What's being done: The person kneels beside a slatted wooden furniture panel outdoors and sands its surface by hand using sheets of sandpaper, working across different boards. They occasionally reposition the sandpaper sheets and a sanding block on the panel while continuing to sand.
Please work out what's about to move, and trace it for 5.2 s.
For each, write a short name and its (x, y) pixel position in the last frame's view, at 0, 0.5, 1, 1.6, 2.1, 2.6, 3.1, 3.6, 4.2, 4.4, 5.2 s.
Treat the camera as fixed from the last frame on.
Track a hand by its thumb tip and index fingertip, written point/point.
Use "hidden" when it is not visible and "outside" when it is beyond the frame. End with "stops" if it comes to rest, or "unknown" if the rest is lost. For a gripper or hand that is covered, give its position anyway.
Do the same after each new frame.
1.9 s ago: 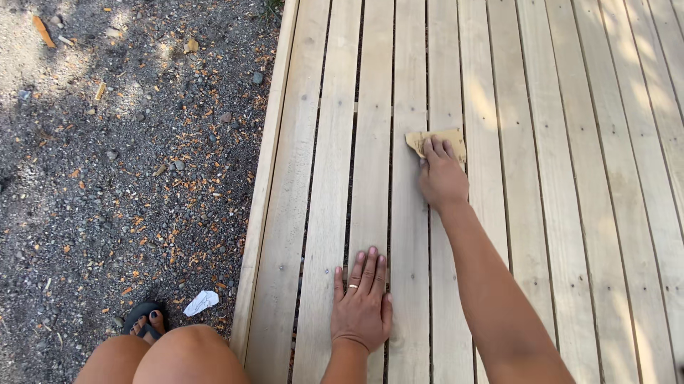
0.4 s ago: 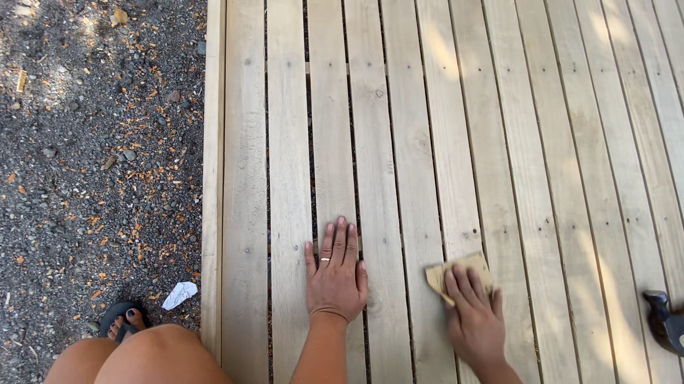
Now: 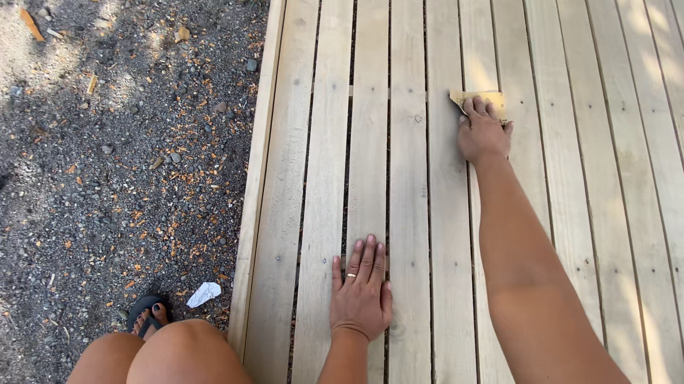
tan sandpaper sheet with small logo: (479, 106) outside outside outside stops
worn black and tan sandpaper sheet with rounded corners: hidden hidden outside outside outside (490, 361) outside (489, 350) (491, 270) outside outside
left hand: (385, 284)/(378, 244) (382, 271)/(373, 232) (412, 367)/(427, 332) (386, 364)/(401, 331) (387, 359)/(401, 326) (400, 362)/(399, 318) (404, 383)/(407, 333) (401, 365)/(409, 327) (394, 365)/(404, 325) stops
right hand: (462, 116)/(465, 91) outside outside outside outside (459, 370)/(484, 345) outside (467, 367)/(483, 335) (469, 284)/(483, 256) outside outside

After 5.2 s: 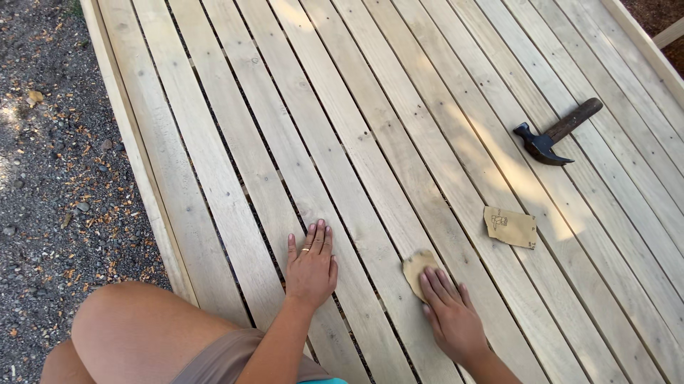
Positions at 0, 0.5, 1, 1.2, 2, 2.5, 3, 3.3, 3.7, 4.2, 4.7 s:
black and tan sandpaper sheet with 3M print: (480, 293) (480, 293) (480, 293) (480, 293) (480, 293) outside (449, 246) (443, 239) (471, 221) stops
worn black and tan sandpaper sheet with rounded corners: (423, 275) (342, 119) (422, 271) (357, 146) (427, 309) (427, 309) (427, 309) (427, 309) (427, 309) (420, 306) (419, 272)
left hand: (332, 258)/(327, 227) (336, 260)/(326, 227) (343, 265)/(327, 235) (339, 266)/(326, 231) (365, 275)/(360, 236) (366, 279)/(364, 240) (361, 273)/(358, 236) (364, 277)/(364, 240) (358, 271)/(354, 235) (351, 270)/(346, 235) (338, 249)/(331, 216)
right hand: (425, 306)/(422, 271) (335, 138)/(337, 115) (421, 297)/(418, 264) (355, 168)/(355, 143) (473, 355)/(513, 321) outside (459, 266)/(468, 253) (432, 249)/(457, 223) (477, 240)/(512, 227) (427, 299)/(439, 287) (398, 284)/(405, 261)

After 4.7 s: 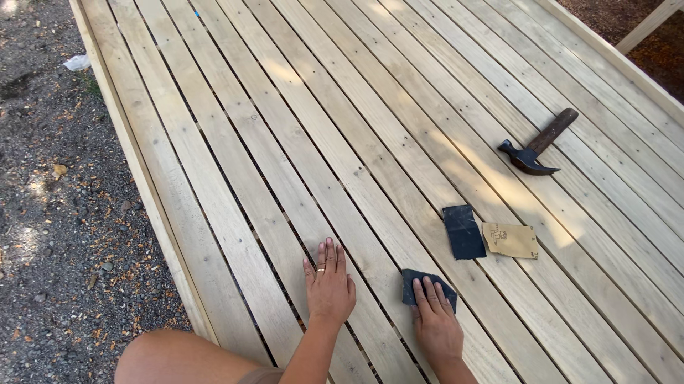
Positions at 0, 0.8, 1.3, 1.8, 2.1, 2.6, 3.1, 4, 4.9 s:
worn black and tan sandpaper sheet with rounded corners: (429, 291) (373, 200) (368, 221) (346, 247) (334, 251) (331, 243) (341, 250) (288, 294) (301, 339)
left hand: (347, 277)/(337, 246) (291, 202)/(289, 179) (314, 185)/(320, 160) (366, 219)/(387, 203) (351, 219)/(373, 205) (349, 213)/(371, 198) (353, 210)/(374, 195) (362, 229)/(385, 208) (293, 338)/(299, 339)
right hand: (411, 305)/(415, 282) (355, 209)/(373, 186) (346, 235)/(364, 210) (318, 254)/(338, 230) (305, 256)/(323, 232) (301, 246)/(320, 224) (317, 244)/(340, 230) (305, 306)/(316, 335) (263, 370)/outside

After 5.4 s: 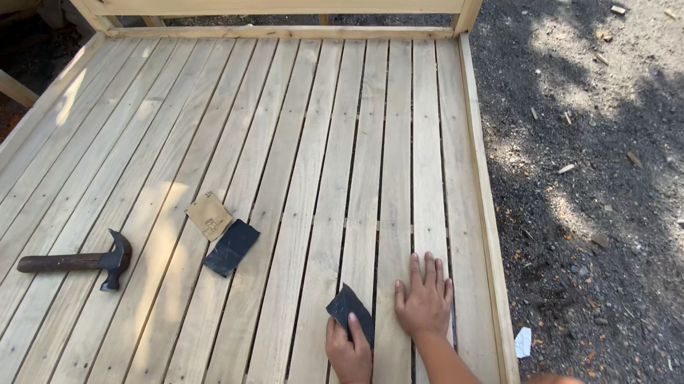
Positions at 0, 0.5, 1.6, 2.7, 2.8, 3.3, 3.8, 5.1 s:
worn black and tan sandpaper sheet with rounded corners: (351, 314) (372, 261) (377, 249) (375, 296) (376, 285) (377, 277) (377, 291) (378, 254)
left hand: (353, 307)/(352, 303) (376, 275)/(372, 265) (378, 263)/(376, 248) (376, 306)/(374, 286) (378, 301)/(375, 279) (378, 298)/(375, 277) (379, 302)/(376, 284) (378, 269)/(376, 250)
right hand: (398, 278)/(416, 251) (396, 289)/(413, 261) stops

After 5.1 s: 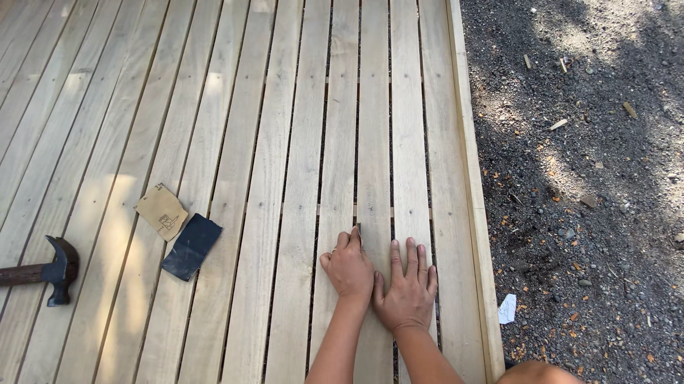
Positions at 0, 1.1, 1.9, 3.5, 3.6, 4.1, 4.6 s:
worn black and tan sandpaper sheet with rounded corners: (357, 234) (356, 262) (322, 224) (318, 268) (313, 207) (312, 286) (302, 170)
left hand: (358, 250)/(356, 229) (353, 273)/(353, 261) (323, 239)/(324, 224) (335, 267)/(325, 246) (330, 216)/(322, 194) (332, 294)/(322, 267) (320, 177)/(312, 157)
right hand: (379, 274)/(397, 243) (380, 267)/(396, 237) (378, 273)/(397, 239) (385, 263)/(402, 231) (386, 263)/(403, 231) (385, 254)/(402, 227) (381, 254)/(405, 235)

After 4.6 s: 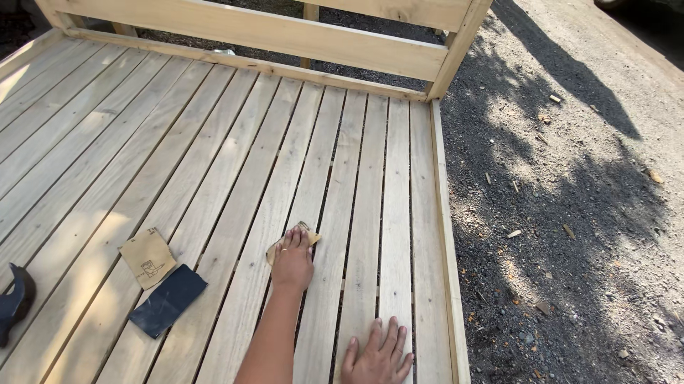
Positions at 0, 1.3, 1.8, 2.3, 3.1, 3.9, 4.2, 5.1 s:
worn black and tan sandpaper sheet with rounded corners: (293, 244) outside (289, 225) outside outside (244, 290) outside outside
left hand: (308, 253)/(304, 234) outside (303, 235)/(299, 216) outside outside (258, 305)/(257, 281) outside outside
right hand: (357, 341)/(382, 323) (354, 338)/(379, 319) (355, 342)/(379, 323) (355, 332)/(379, 313) (358, 333)/(383, 313) (357, 336)/(382, 316) (357, 334)/(382, 314) (352, 304)/(378, 275)

